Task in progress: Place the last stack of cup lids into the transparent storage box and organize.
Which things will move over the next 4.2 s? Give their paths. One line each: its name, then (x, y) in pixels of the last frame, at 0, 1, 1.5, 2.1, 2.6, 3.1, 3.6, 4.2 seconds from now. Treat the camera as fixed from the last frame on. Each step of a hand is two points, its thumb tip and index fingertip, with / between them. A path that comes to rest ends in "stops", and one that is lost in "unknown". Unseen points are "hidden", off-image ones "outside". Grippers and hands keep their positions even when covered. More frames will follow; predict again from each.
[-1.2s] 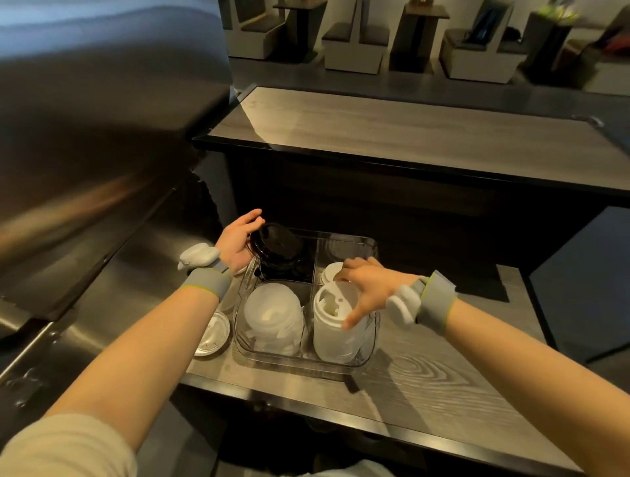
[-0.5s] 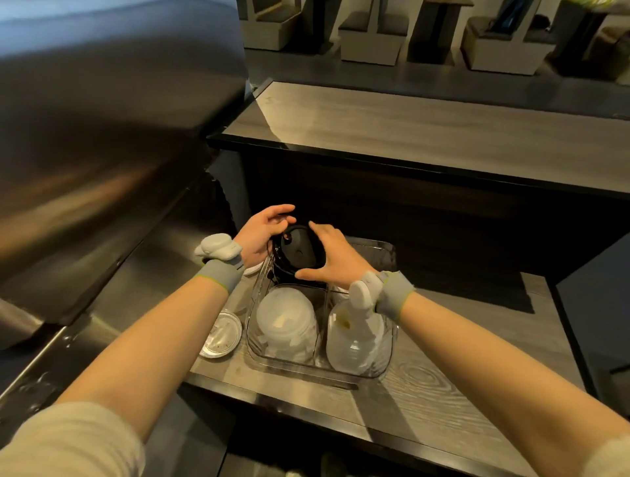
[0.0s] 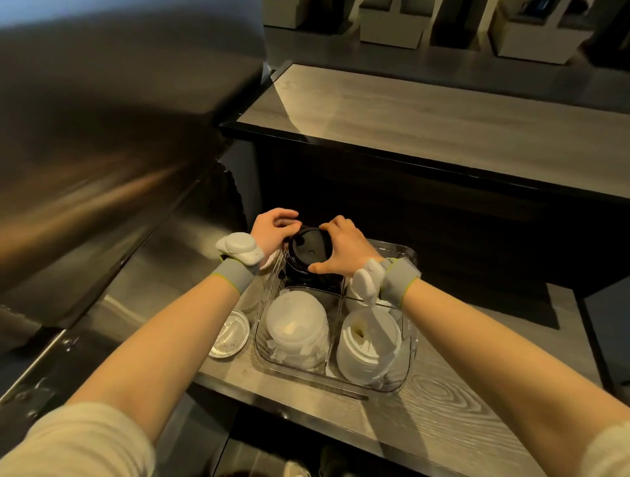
white cup lid: (228, 334) (227, 332) (232, 320) (229, 327) (220, 302) (232, 266) (250, 254) (336, 245)
translucent lid with plug tab: hidden (234, 294) (239, 291) (244, 288) (240, 229) (281, 280) (294, 323) (296, 323)
left hand: (297, 225)/(297, 215) (223, 335)/(207, 316) (209, 314)/(208, 314) (207, 320)/(211, 324) (195, 292)/(197, 297) (213, 254)/(212, 255) (235, 242)/(230, 237) (328, 239)/(333, 233)
right hand: (307, 266)/(320, 223) (241, 276)/(232, 273) unknown

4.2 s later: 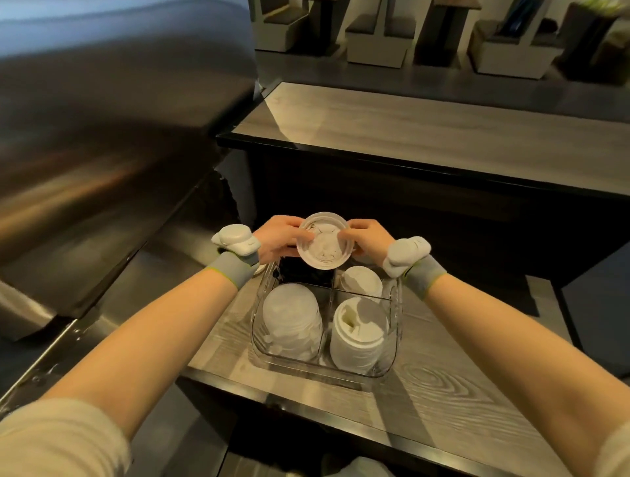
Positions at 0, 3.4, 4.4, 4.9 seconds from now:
white cup lid: (324, 240) (359, 292) stops
white cup lid: hidden (256, 243) (273, 256) (263, 263)
translucent lid with plug tab: hidden (293, 226) (345, 265) (288, 326)
left hand: (317, 235)/(321, 230) (236, 249)/(235, 254) (243, 255)/(254, 256) (228, 265)/(242, 270)
right hand: (340, 237)/(337, 238) (309, 231)/(311, 236) (359, 261)/(363, 260) (314, 308)/(294, 297)

